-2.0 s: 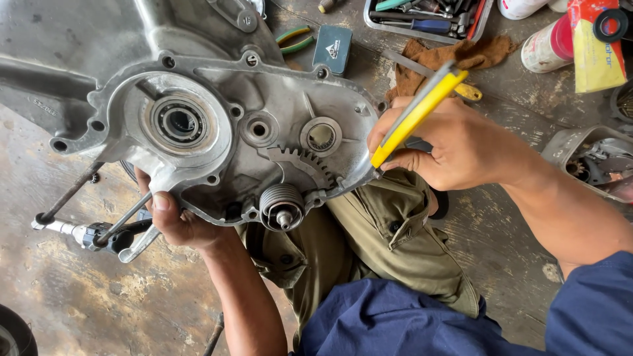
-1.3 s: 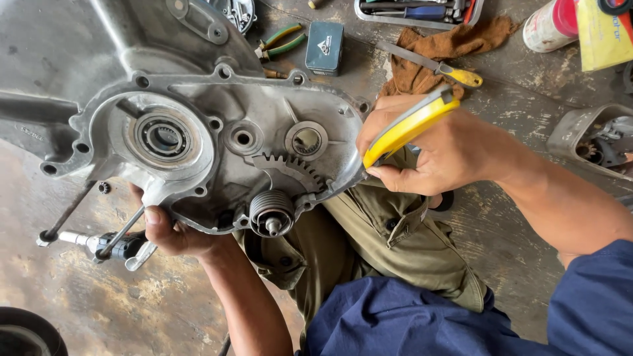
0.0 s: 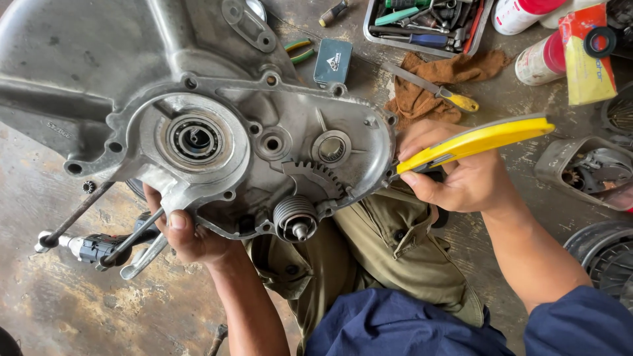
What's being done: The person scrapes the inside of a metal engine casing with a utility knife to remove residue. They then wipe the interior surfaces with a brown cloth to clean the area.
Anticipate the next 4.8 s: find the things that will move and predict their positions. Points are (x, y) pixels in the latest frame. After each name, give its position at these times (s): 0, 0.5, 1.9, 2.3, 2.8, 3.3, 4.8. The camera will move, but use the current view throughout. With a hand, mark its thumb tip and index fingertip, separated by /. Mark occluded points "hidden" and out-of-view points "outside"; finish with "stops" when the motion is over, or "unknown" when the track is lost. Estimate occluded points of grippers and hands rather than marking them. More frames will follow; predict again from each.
metal engine casing: (198, 114) (197, 98) (199, 99) (199, 100) (194, 102) (201, 105) (197, 113)
yellow utility knife: (469, 142) (463, 135) (462, 135) (467, 127) (480, 130) (504, 130) (371, 181)
left hand: (183, 216)/(163, 159) (167, 206)/(166, 159) (172, 203)/(156, 168) (168, 202)/(157, 160) (171, 210)/(154, 156) (176, 208)/(158, 153) (194, 221)/(162, 175)
right hand: (403, 175)/(401, 154) (402, 171)/(397, 156) (402, 171)/(397, 158) (403, 167)/(398, 153) (412, 164)/(411, 147) (429, 140)/(439, 122) (374, 173)/(344, 146)

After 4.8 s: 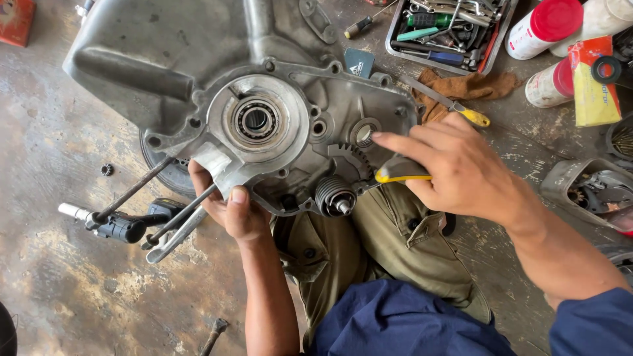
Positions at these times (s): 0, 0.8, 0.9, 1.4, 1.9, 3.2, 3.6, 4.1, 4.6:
metal engine casing: (252, 94) (251, 97) (251, 99) (263, 108) (273, 122) (276, 135) (281, 136) (279, 134) (282, 120)
yellow utility knife: (401, 172) (382, 169) (405, 165) (356, 228) (434, 143) (376, 138) (387, 124) (389, 138) (442, 163)
left hand: (237, 191)/(210, 148) (242, 196)/(208, 151) (244, 198)/(209, 152) (255, 198)/(214, 152) (269, 202)/(225, 157) (272, 215)/(230, 169) (277, 212)/(235, 167) (272, 208)/(229, 162) (247, 173)/(216, 134)
right hand: (402, 166)/(379, 137) (375, 161)/(376, 146) (405, 166)/(370, 149) (373, 200)/(330, 184) (384, 156)/(384, 166) (361, 173)/(357, 136) (370, 157)/(369, 122) (372, 166)/(382, 134) (429, 186)/(424, 167)

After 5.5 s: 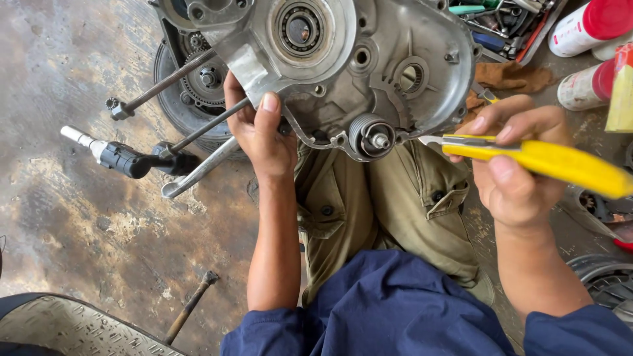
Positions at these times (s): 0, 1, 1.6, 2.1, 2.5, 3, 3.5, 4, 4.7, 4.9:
yellow utility knife: (534, 160) (455, 177) (438, 184) (430, 196) (411, 200) (502, 178) (488, 161) (472, 165) (452, 161) (462, 156)
left hand: (270, 102)/(247, 60) (259, 90)/(245, 57) (254, 86)/(244, 54) (252, 85)/(246, 55) (258, 85)/(245, 55) (264, 95)/(243, 58) (265, 99)/(243, 58) (265, 101)/(241, 60) stops
right hand: (498, 159)/(512, 133) (421, 166)/(442, 151) (410, 170)/(425, 154) (402, 178)/(421, 166) (384, 181)/(403, 172) (448, 161)/(469, 138) (420, 147)/(441, 126) (410, 146)/(437, 125) (389, 144)/(420, 126) (396, 138)/(422, 126)

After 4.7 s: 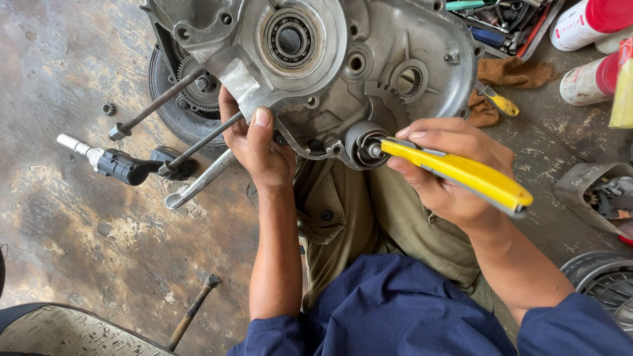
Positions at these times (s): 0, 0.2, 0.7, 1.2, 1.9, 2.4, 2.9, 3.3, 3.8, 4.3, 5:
metal engine casing: (318, 49) (317, 49) (319, 51) (319, 51) (317, 50) (320, 45) (314, 33) (320, 32) (307, 17) (304, 20) outside
yellow utility knife: (455, 173) (465, 168) (497, 191) (452, 220) (449, 234) (418, 173) (458, 173) (480, 108) (491, 127) (503, 147) (503, 147)
metal file with yellow handle: (492, 96) (492, 96) (492, 96) (492, 96) (492, 96) (492, 96) (492, 96) (492, 96) (492, 96) (501, 77) (597, 22)
left hand: (262, 117)/(236, 73) (263, 116)/(236, 72) (261, 115)/(237, 71) (262, 115)/(238, 71) (259, 110)/(228, 70) (269, 112)/(242, 70) (263, 110)/(240, 71) (271, 107)/(243, 73) (270, 99)/(245, 68) (269, 98)/(238, 68) (405, 22)/outside
right hand: (390, 155)/(421, 138) (397, 148)/(423, 137) (429, 177)/(451, 158) (402, 191)/(423, 179) (407, 197)/(422, 192) (383, 159)/(387, 145) (405, 139)/(412, 132) (481, 117)/(496, 103) (467, 109)/(472, 100) (492, 113)/(500, 98) (528, 78)/(533, 80)

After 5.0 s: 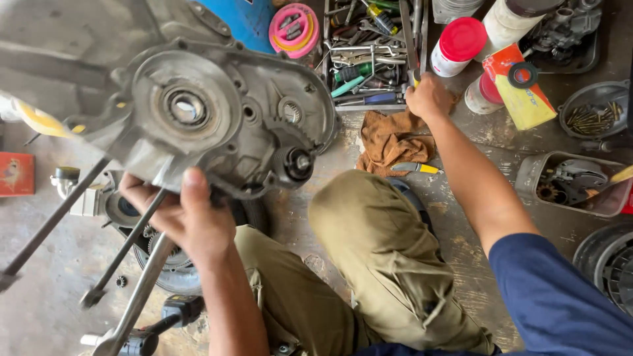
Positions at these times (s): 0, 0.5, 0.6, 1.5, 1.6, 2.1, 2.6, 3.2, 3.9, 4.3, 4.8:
metal engine casing: (163, 87) (266, 43) (264, 45) (168, 117) (149, 144) (121, 188) (134, 183) (136, 187) (139, 193) (144, 193) (158, 195)
brown cloth: (394, 141) (394, 141) (388, 131) (320, 119) (305, 166) (291, 169) (281, 166) (286, 160) (273, 183) (282, 177) (311, 164)
metal file with yellow handle: (410, 49) (416, 29) (396, 31) stops
left hand: (191, 172)/(146, 155) (288, 103)/(237, 91) (288, 103)/(239, 92) (214, 180)/(153, 175) (201, 205)/(141, 209) (183, 235)/(130, 240) (183, 223)/(136, 227) (192, 229)/(135, 234) (211, 240)/(149, 241) (215, 237)/(154, 237) (237, 247)/(163, 245)
right hand: (414, 89)/(420, 88) (405, 65)/(420, 56) (390, 99)/(396, 90) (346, 133)/(350, 121) (307, 206)/(297, 184) (278, 209)/(273, 193) (277, 199)/(273, 181) (271, 171)/(304, 174) (264, 226)/(249, 194) (237, 215)/(243, 203) (294, 141)/(279, 151)

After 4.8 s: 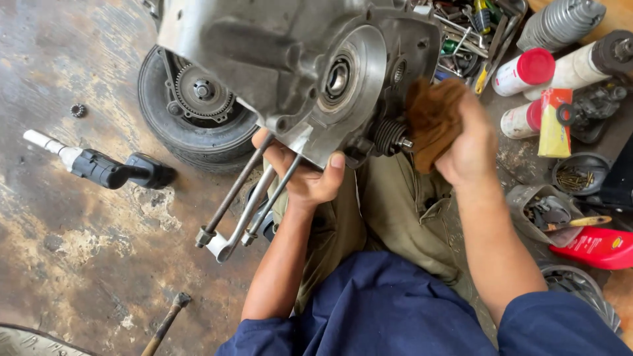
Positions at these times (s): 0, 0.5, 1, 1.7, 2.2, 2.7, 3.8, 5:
metal engine casing: (312, 67) (311, 60) (309, 65) (301, 52) (305, 62) (302, 53) (305, 49) (293, 41)
brown cloth: (435, 121) (416, 121) (430, 117) (467, 121) (449, 131) (451, 110) (407, 76) (405, 54)
left hand: (347, 155)/(275, 117) (340, 160)/(277, 122) (325, 165)/(258, 118) (299, 151)/(240, 104) (286, 160)/(232, 113) (289, 144)/(232, 101) (285, 140)/(240, 87) (287, 144)/(227, 106)
right hand: (461, 88)/(434, 91) (395, 140)/(386, 135) (410, 119)/(401, 118) (488, 113)/(488, 90) (462, 128)/(447, 120) (440, 120)/(461, 128) (381, 91)/(396, 67) (416, 73)/(399, 58)

